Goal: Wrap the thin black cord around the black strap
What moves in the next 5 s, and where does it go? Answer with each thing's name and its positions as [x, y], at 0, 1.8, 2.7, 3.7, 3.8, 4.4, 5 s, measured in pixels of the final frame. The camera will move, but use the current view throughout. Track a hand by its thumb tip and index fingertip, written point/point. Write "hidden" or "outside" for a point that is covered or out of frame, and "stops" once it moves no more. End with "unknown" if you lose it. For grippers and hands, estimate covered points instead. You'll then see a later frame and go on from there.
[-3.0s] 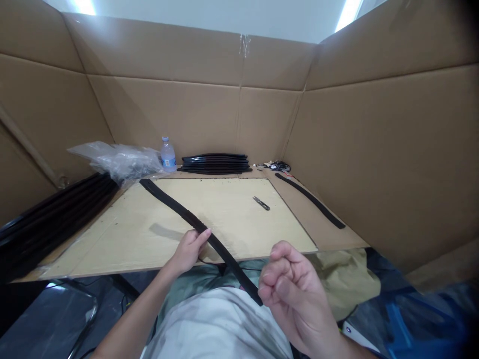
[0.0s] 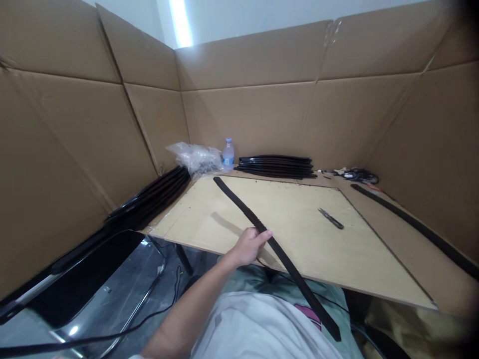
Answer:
thin black cord: hidden [253, 217] [260, 214] stops

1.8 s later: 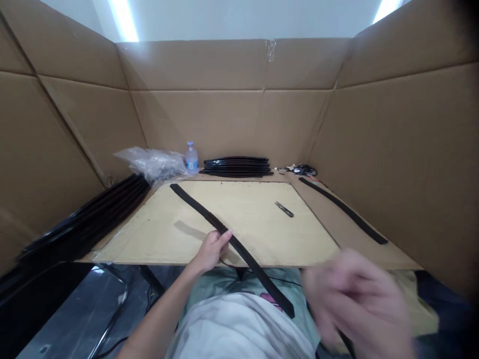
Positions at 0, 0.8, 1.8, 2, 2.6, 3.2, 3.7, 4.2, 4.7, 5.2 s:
black strap: [219, 226] [224, 222] [226, 228] [225, 228] [226, 227] [223, 225] [222, 223] [223, 225] [229, 232] [228, 224]
thin black cord: [215, 221] [220, 217] [224, 219] [224, 220] [224, 220] [221, 219] [219, 217] [218, 219] [226, 226] [225, 218]

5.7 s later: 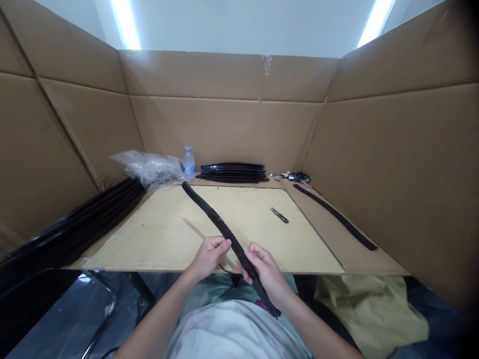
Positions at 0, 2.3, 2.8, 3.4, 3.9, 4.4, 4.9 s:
black strap: [225, 231] [182, 213] [186, 214] [197, 216] [218, 223] [214, 221] [220, 227]
thin black cord: [222, 226] [179, 209] [359, 240] [194, 210] [216, 216] [210, 216] [215, 222]
left hand: [231, 241]/[222, 257] [189, 221]/[180, 229] [193, 221]/[187, 228] [207, 223]/[199, 238] [220, 229]/[215, 243] [224, 231]/[216, 243] [228, 236]/[218, 250]

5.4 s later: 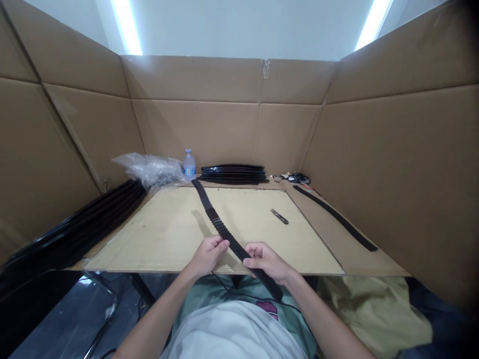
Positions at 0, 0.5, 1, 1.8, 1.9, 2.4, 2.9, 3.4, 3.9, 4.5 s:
black strap: [222, 229] [224, 224] [220, 229] [225, 232] [225, 232] [228, 232] [234, 231] [235, 236] stops
thin black cord: [219, 224] [222, 219] [216, 225] [220, 227] [220, 227] [224, 227] [231, 224] [231, 230] [232, 231] [236, 235]
left hand: [229, 241]/[223, 252] [231, 238]/[224, 251] [234, 243]/[238, 243] [234, 244]/[233, 250] [234, 245]/[234, 251] [237, 244]/[235, 253] [242, 243]/[238, 249] [245, 248]/[244, 255] [245, 246]/[244, 252] [244, 248]/[246, 248]
right hand: [244, 263]/[247, 262] [246, 244]/[249, 254] [238, 255]/[237, 247] [239, 260]/[246, 255] [239, 260]/[246, 256] [239, 259]/[250, 256] [246, 248]/[247, 245] [248, 243]/[250, 252] [248, 243]/[252, 254] [248, 244]/[257, 258]

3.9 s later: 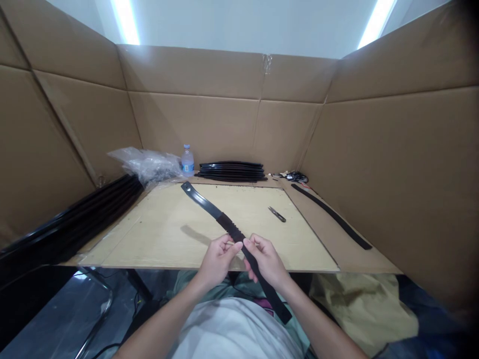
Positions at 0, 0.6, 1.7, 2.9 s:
right hand: [246, 241]/[249, 251] [246, 241]/[255, 255] [250, 240]/[252, 255] [241, 248]/[241, 260]

